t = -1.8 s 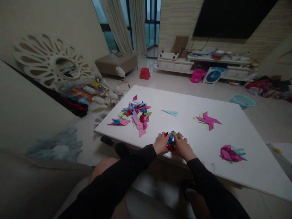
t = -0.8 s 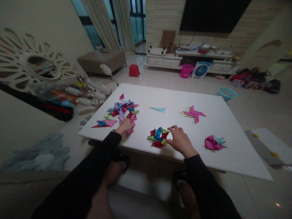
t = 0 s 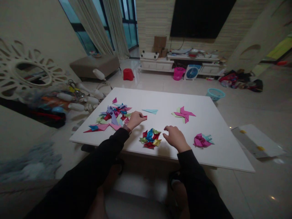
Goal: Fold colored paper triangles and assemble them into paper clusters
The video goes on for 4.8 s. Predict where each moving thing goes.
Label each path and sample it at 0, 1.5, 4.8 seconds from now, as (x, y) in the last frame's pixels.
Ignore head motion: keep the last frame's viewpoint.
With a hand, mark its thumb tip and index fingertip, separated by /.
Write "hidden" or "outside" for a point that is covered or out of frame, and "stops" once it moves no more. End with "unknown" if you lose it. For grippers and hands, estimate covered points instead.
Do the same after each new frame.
red folded paper piece: (145, 117) (152, 120) (151, 127)
left hand: (146, 119)/(144, 120) (149, 122)/(151, 122) (73, 81)/(80, 82)
right hand: (164, 133)/(164, 131) (161, 132)/(160, 131) (157, 126)/(157, 128)

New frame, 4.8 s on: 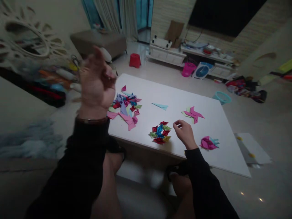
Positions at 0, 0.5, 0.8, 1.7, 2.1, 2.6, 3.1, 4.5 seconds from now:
crimson folded paper piece: hidden hidden (136, 108) (153, 121) (167, 131) (169, 136) (173, 133) (174, 137)
left hand: (105, 62)/(110, 64) (133, 105)/(131, 108) (138, 115)/(137, 114) (160, 130)/(161, 131) (159, 134)/(159, 135) (163, 134)/(164, 134) (165, 131)/(169, 128) (144, 122)/(139, 122)
right hand: (175, 125)/(174, 126) (173, 125)/(172, 127) (174, 124)/(172, 127) (176, 127)/(174, 126) (169, 132)/(168, 132) (168, 134)/(167, 135) (171, 132)/(172, 134) (177, 131)/(178, 132)

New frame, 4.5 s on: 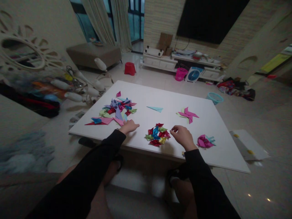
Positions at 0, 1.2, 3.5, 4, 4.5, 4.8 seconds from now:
magenta folded paper piece: hidden (144, 125) (152, 127) stops
blue folded paper piece: (96, 120) (96, 120) (96, 120) (96, 120) (130, 120) (154, 120)
left hand: (139, 125)/(134, 125) (143, 128)/(141, 126) unknown

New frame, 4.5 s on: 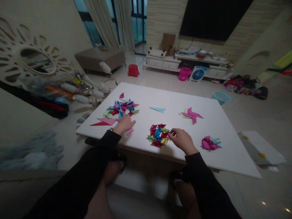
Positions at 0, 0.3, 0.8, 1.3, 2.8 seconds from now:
blue folded paper piece: (130, 121) (154, 120) (163, 129) (165, 130) (166, 129)
left hand: (134, 122)/(131, 119) (155, 137)/(159, 129) (159, 145)/(168, 138) stops
right hand: (169, 133)/(171, 136) (168, 132)/(170, 134) (170, 131)/(166, 129) (170, 132)/(167, 131) (172, 131)/(170, 132)

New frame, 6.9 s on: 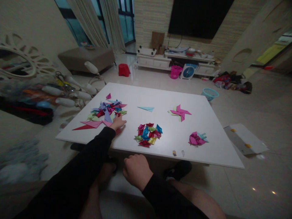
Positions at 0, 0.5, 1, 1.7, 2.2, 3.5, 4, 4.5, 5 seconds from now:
dark red folded paper piece: (118, 114) (126, 118) (138, 125) (157, 132) (160, 140) (158, 140) stops
left hand: (125, 122)/(122, 116) (122, 118)/(121, 114) (137, 125)/(140, 125) (139, 129)/(142, 129) (137, 129)/(141, 128) stops
right hand: (125, 169)/(127, 168) (125, 165)/(127, 164) (151, 131)/(151, 131) (156, 133)/(157, 134) (162, 140)/(162, 141) (163, 145)/(162, 144) (160, 141)/(160, 140) (161, 140)/(160, 141) (158, 141)/(160, 137)

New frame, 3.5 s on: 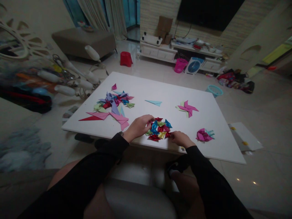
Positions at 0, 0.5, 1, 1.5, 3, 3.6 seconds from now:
right hand: (172, 139)/(171, 139) (170, 135)/(169, 135) (171, 135)/(170, 136) (168, 136)/(170, 132) stops

